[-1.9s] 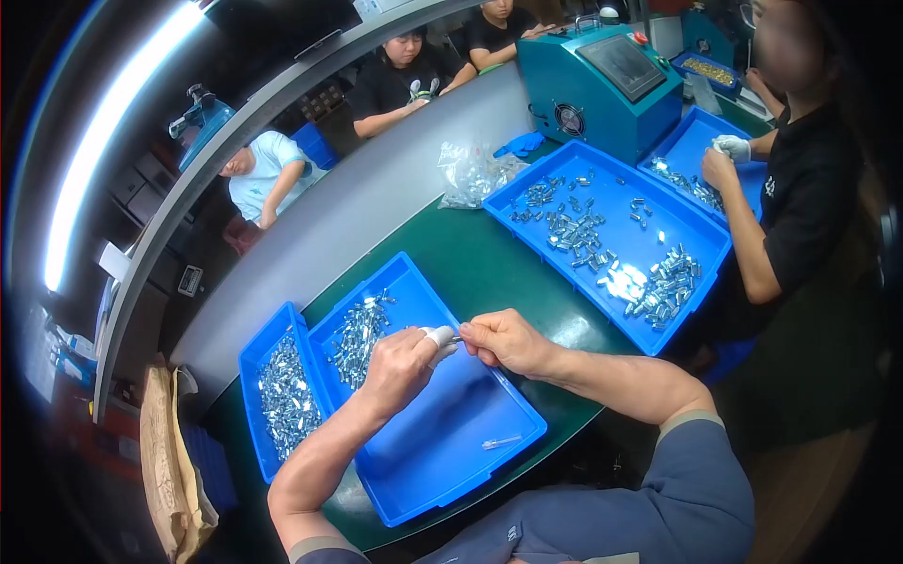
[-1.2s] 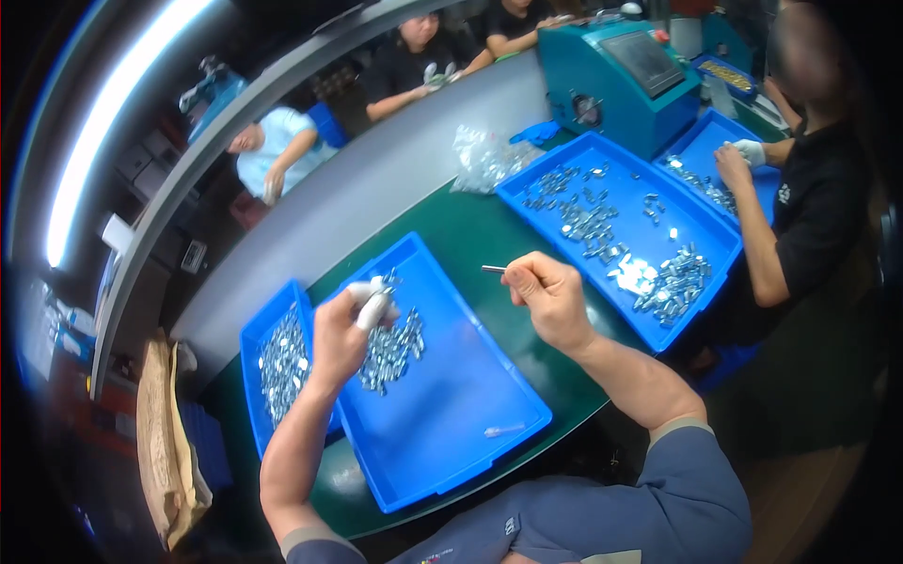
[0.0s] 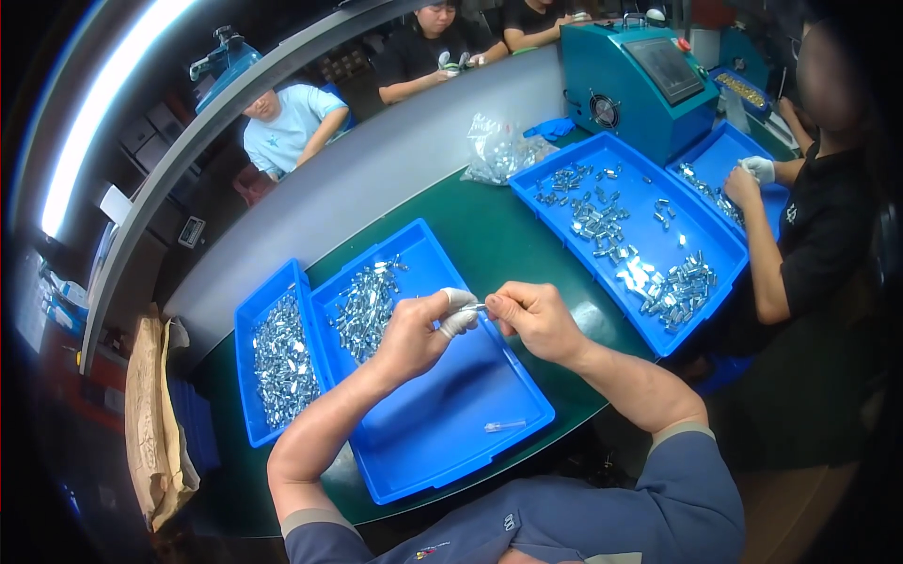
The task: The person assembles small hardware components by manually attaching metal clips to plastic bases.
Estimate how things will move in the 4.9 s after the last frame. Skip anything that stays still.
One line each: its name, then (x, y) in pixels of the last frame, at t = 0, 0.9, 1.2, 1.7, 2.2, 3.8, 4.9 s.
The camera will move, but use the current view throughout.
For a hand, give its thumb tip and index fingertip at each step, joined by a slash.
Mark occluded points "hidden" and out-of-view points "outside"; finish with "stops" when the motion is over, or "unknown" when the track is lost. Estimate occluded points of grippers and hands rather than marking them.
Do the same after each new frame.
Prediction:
thin metal rod: (480, 306) (510, 260) (472, 299) (458, 339) (454, 348) (454, 354) (463, 345)
small silver metal sleeve: (468, 309) (433, 263) (452, 211) (525, 135) (500, 124) hidden (509, 234)
left hand: (473, 315)/(472, 302) (431, 263)/(435, 287) (443, 206)/(445, 219) (515, 137)/(509, 141) (498, 131)/(490, 130) (494, 231)/(498, 223) (416, 311)/(417, 298)
right hand: (491, 300)/(495, 319) (520, 267)/(521, 275) (492, 297)/(495, 298) (462, 344)/(481, 342) (465, 352)/(484, 351) (465, 353)/(480, 348) (474, 341)/(482, 338)

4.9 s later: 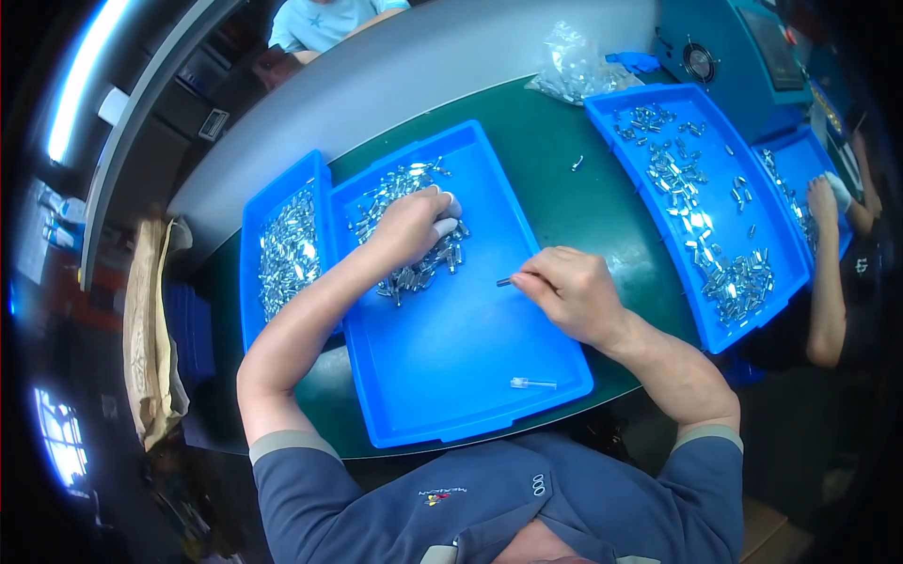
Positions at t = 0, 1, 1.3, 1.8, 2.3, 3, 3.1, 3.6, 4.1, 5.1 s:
thin metal rod: (505, 282) (526, 244) (525, 250) (527, 250) (521, 254) (403, 216) (403, 217) (404, 227) (401, 239) (398, 219)
small silver metal sleeve: hidden hidden hidden hidden (416, 228) (391, 229) (391, 231) (394, 243) (397, 250) (351, 235)
left hand: (453, 227)/(456, 212) (521, 383)/(531, 357) (524, 401)/(528, 380) (464, 234)/(465, 220) (418, 235)/(419, 221) (381, 232)/(380, 223) (383, 235)/(381, 226) (391, 254)/(403, 236) (389, 261)/(401, 245) (344, 245)/(345, 230)
right hand: (520, 280)/(529, 278) (540, 241)/(546, 240) (543, 247)/(547, 247) (544, 244)/(548, 246) (532, 244)/(537, 248) (407, 201)/(413, 205) (409, 201)/(413, 206) (415, 214)/(410, 216) (412, 230)/(418, 234) (405, 216)/(416, 226)

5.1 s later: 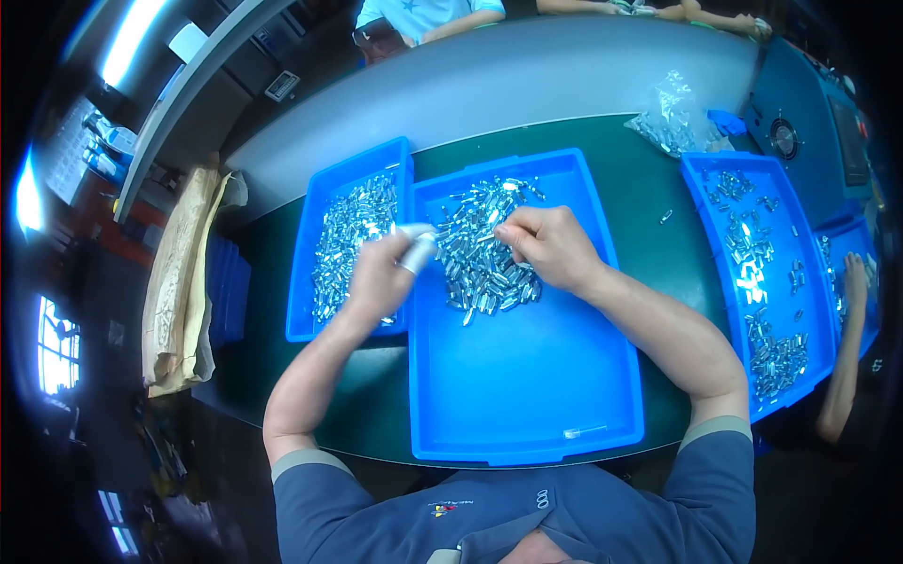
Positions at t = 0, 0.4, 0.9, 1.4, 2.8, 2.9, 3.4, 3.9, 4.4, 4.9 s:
small silver metal sleeve: hidden hidden hidden hidden hidden hidden (441, 226) (469, 221) (473, 228) (478, 230)
left hand: (423, 245)/(426, 229) (421, 221)/(428, 202) (452, 235)/(450, 222) (475, 249)/(469, 234) (436, 235)/(445, 221) (435, 235)/(445, 222) (438, 235)/(440, 219) (465, 229)/(465, 209) (472, 236)/(478, 219) (472, 238)/(480, 222)
right hand: (498, 231)/(505, 244) (500, 221)/(504, 234) (501, 222)/(508, 237) (500, 228)/(505, 241) (502, 214)/(509, 233) (502, 212)/(509, 233) (501, 219)/(507, 235) (502, 218)/(507, 231) stops

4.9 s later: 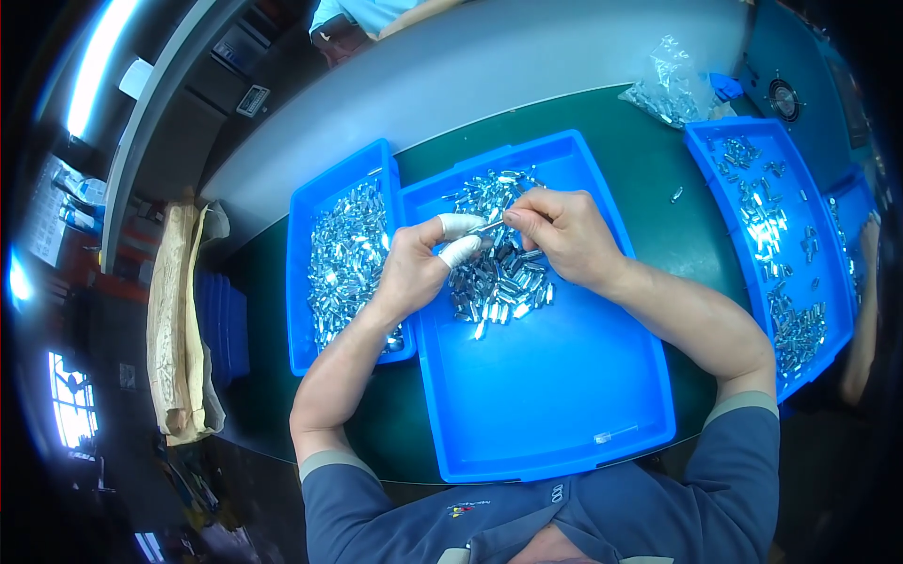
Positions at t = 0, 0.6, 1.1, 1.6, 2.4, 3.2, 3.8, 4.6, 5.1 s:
small silver metal sleeve: hidden hidden (453, 226) (480, 235) hidden hidden hidden hidden hidden
left hand: (472, 242)/(477, 223) (386, 209)/(380, 190) (449, 235)/(447, 219) (478, 247)/(475, 230) (409, 213)/(404, 198) (464, 212)/(460, 201) (470, 209)/(467, 200) (481, 214)/(484, 205) (477, 215)/(479, 206)

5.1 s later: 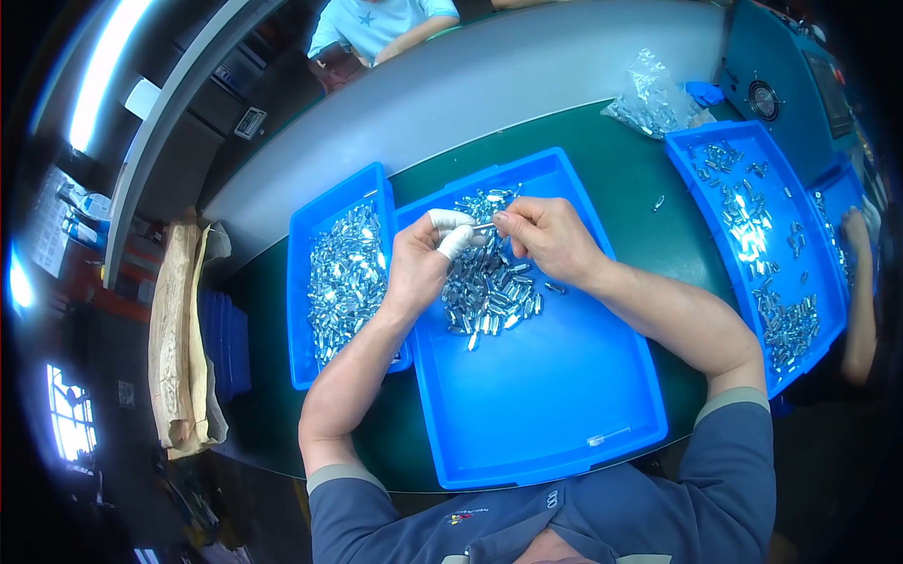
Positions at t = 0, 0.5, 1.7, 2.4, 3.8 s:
small silver metal sleeve: hidden hidden (469, 239) (474, 242) (457, 215)
left hand: (469, 232)/(471, 222) (425, 264)/(422, 243) (460, 236)/(463, 226) (471, 249)/(479, 239) (450, 207)/(449, 201)

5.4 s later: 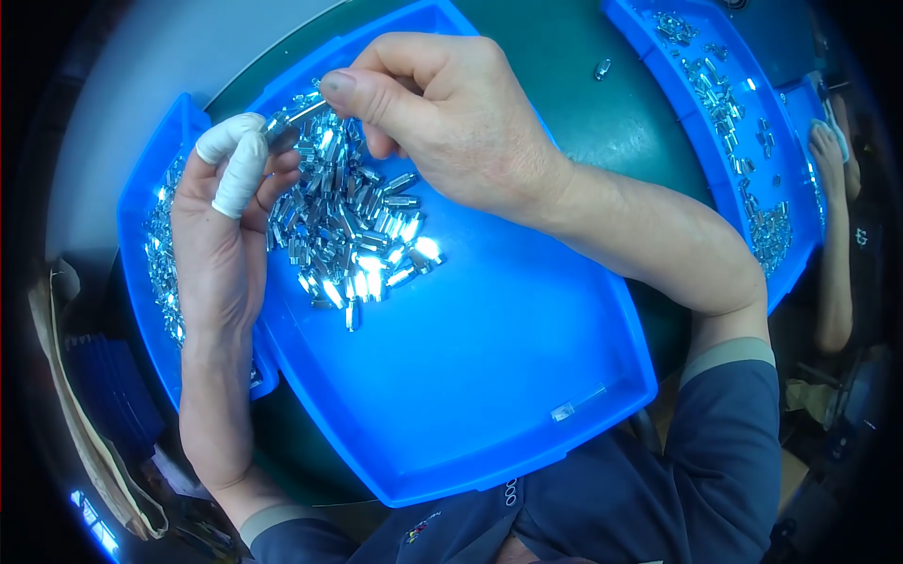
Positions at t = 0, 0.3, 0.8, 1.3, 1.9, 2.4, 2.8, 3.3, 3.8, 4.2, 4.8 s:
thin metal rod: (308, 109) (313, 112) (310, 113) (321, 109) (315, 121) (317, 131) (322, 129) (321, 93) (309, 91) (312, 114) (324, 154)
small silver metal sleeve: (274, 130) (284, 132) (283, 134) (305, 142) (307, 144) (302, 144) (306, 143) (216, 194) hidden hidden hidden
left hand: (239, 146)/(253, 122) (257, 141)/(262, 122) (262, 144)/(263, 126) (281, 154)/(294, 125) (282, 155)/(296, 126) (295, 151)/(296, 131) (301, 145)/(299, 130) (205, 204)/(201, 193) (421, 271)/(435, 238) (309, 166)/(289, 149) (322, 181)/(311, 155)
right hand: (327, 90)/(343, 118) (332, 90)/(346, 118) (330, 86)/(347, 117) (346, 78)/(358, 119) (336, 92)/(352, 126) (339, 113)/(358, 123) (341, 107)/(365, 129) (340, 74)/(356, 114) (333, 65)/(347, 105) (333, 82)/(352, 120) (334, 135)/(366, 150)

